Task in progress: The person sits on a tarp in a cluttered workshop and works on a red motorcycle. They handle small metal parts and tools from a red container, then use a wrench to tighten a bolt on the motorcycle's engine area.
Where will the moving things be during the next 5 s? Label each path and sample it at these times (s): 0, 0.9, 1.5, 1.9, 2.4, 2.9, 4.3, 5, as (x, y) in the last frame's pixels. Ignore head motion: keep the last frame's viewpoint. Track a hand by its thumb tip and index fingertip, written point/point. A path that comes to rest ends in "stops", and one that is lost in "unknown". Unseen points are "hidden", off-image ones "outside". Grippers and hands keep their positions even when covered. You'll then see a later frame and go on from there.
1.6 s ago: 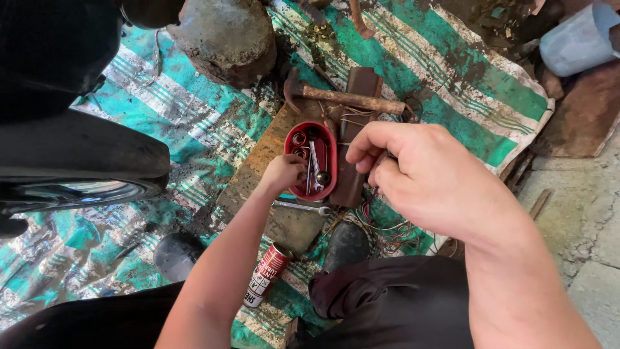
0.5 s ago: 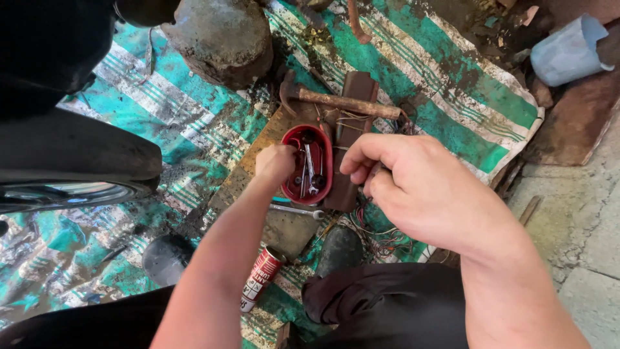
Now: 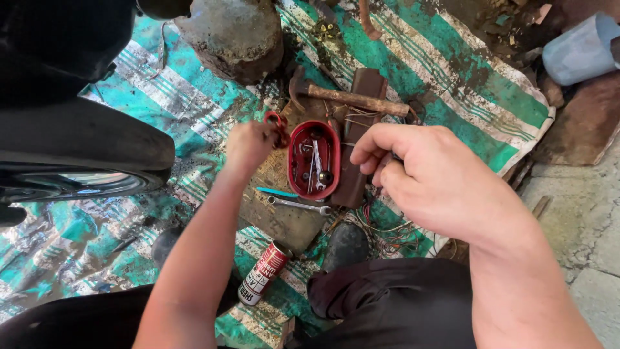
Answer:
small red-handled scissors: (276, 128) (313, 146) (319, 190) stops
slim dark metal bolt: hidden hidden hidden hidden (317, 148) (330, 161) (340, 150) (346, 155)
left hand: (270, 134)/(277, 129) (314, 150)/(315, 144) (295, 144)/(287, 144) (297, 145)/(289, 146) (303, 153)/(309, 149) (316, 165)/(321, 161) (325, 159)/(326, 144) (335, 171)/(329, 152)
right hand: (397, 171)/(360, 168) (386, 167)/(350, 164) (386, 166)/(349, 164) (386, 162)/(350, 161) (371, 144)/(357, 142) (350, 162)/(341, 156) (362, 143)/(351, 148) (368, 155)/(359, 149)

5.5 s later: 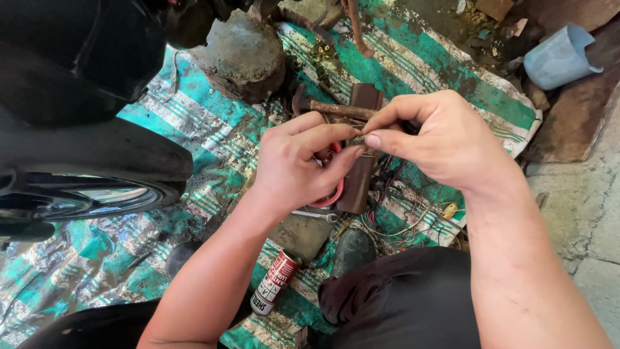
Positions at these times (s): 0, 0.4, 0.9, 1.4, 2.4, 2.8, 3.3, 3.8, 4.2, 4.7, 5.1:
slim dark metal bolt: (356, 140) (365, 132) (300, 169) hidden hidden hidden hidden hidden hidden hidden hidden
round-headed bolt with washer: hidden hidden hidden hidden (321, 222) (304, 228) (311, 221) (297, 229) (300, 233) (299, 227) (301, 225)
round-headed bolt with washer: hidden hidden hidden hidden hidden (314, 226) (318, 221) (322, 218) (323, 219) (322, 215) (320, 213)
left hand: (355, 150)/(352, 137) (350, 135)/(347, 131) (294, 168)/(290, 170) (307, 154)/(302, 146) (308, 242)/(297, 200) (295, 251)/(290, 215) (303, 237)/(297, 228) (292, 242)/(289, 229) (295, 245)/(294, 229) (291, 232)/(300, 225) (295, 235)/(301, 222)
right hand: (377, 143)/(369, 137) (382, 146)/(375, 135) (384, 148)/(380, 134) (379, 148)/(374, 136) (338, 227)/(310, 201) (355, 241)/(296, 189) (327, 220)/(308, 193) (328, 228)/(321, 216) (330, 224)/(324, 210) (332, 220)/(321, 202) (329, 220)/(324, 205)

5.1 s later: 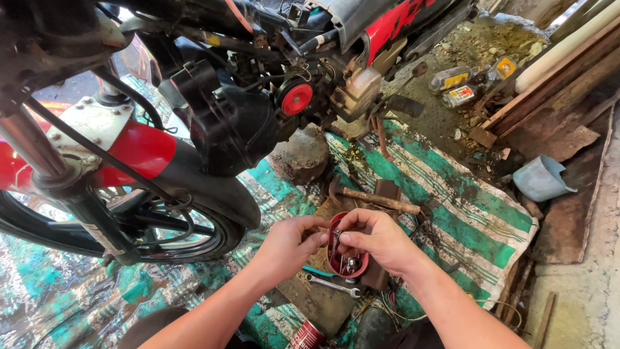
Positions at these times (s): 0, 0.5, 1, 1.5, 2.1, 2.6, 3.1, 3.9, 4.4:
round-headed bolt with washer: (327, 233) (334, 235) (337, 234) (340, 236) (339, 229) (339, 246) (345, 250) (354, 240) (356, 249)
round-headed bolt with washer: (337, 234) (340, 237) (342, 236) (345, 234) (345, 224) (342, 233) (352, 237) (366, 233) (365, 237)
left hand: (323, 238)/(327, 231) (330, 238)/(333, 233) (332, 234)/(335, 233) (335, 237)/(338, 231) (334, 227)/(339, 219) (336, 230)/(345, 226) (343, 234)/(350, 237) (344, 234)/(357, 225) (346, 240)/(357, 226)
right hand: (344, 239)/(341, 228) (344, 235)/(342, 229) (345, 243)/(342, 229) (345, 243)/(345, 228) (348, 237)/(350, 225) (352, 240)/(351, 230) (361, 246)/(357, 232) (367, 241)/(370, 229) (364, 243)/(368, 232)

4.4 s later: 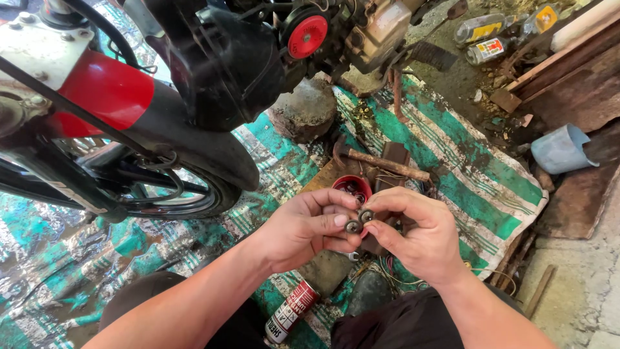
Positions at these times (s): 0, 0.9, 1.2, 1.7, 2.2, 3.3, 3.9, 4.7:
round-headed bolt with washer: (354, 227) (348, 221) (348, 219) (352, 224) (353, 224) (352, 219) (346, 211) (345, 218)
right hand: (364, 223)/(369, 211) (360, 230)/(367, 217) (359, 233)/(368, 220) (362, 230)/(371, 218) (364, 229)/(374, 218) (369, 218)/(377, 209) stops

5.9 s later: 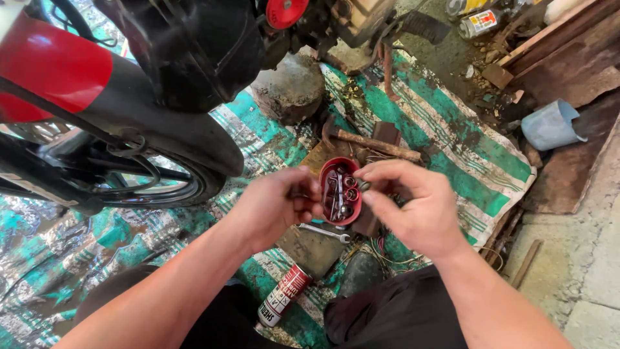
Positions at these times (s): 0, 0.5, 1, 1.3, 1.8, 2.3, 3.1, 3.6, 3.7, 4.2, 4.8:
round-headed bolt with washer: (298, 192) hidden hidden hidden (319, 152) (316, 162) (322, 167) (319, 177) (320, 178) hidden hidden
left hand: (305, 170)/(318, 187) (334, 178)/(333, 173) (325, 157)/(317, 153) (315, 143)/(315, 144) (315, 155)/(319, 133) (311, 150)/(321, 144) (317, 171)/(317, 148) (319, 184)/(320, 163) (311, 180)/(313, 165) (309, 181)/(312, 164) (312, 182)/(317, 168)
right hand: (364, 197)/(366, 183) (358, 183)/(362, 163) (375, 193)/(378, 176) (381, 167)/(388, 165) (379, 190)/(374, 166) (372, 188)/(364, 161) (339, 202)/(331, 170) (328, 190)/(323, 177) (328, 188)/(325, 175) (339, 176)/(329, 166) (333, 178)/(327, 170)

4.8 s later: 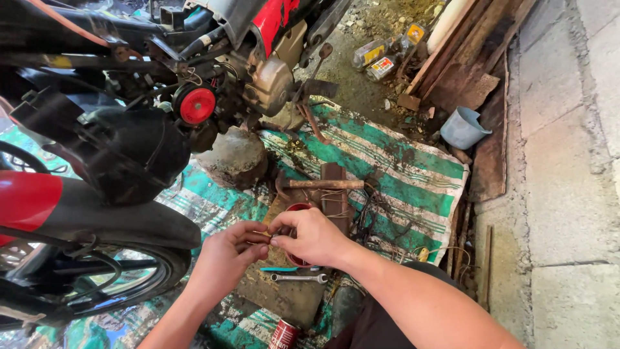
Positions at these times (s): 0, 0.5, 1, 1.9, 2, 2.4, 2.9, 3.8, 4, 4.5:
black plastic air filter box: (114, 147) (114, 147) (114, 147) (114, 170) (111, 172) (95, 182) (88, 178) (27, 183) outside outside
left hand: (263, 250)/(266, 234) (258, 247)/(258, 213) (258, 253)/(250, 217) (106, 198)/(85, 188) (85, 183)/(33, 179) (66, 167)/outside outside outside outside outside
right hand: (277, 243)/(273, 235) (281, 243)/(274, 233) (274, 250)/(271, 245) (247, 209)/(242, 206) (225, 209)/(223, 212) (179, 201)/(178, 204) (143, 189)/(153, 185) (102, 212)/(97, 179) (70, 223)/(64, 197) (57, 226)/(51, 205)

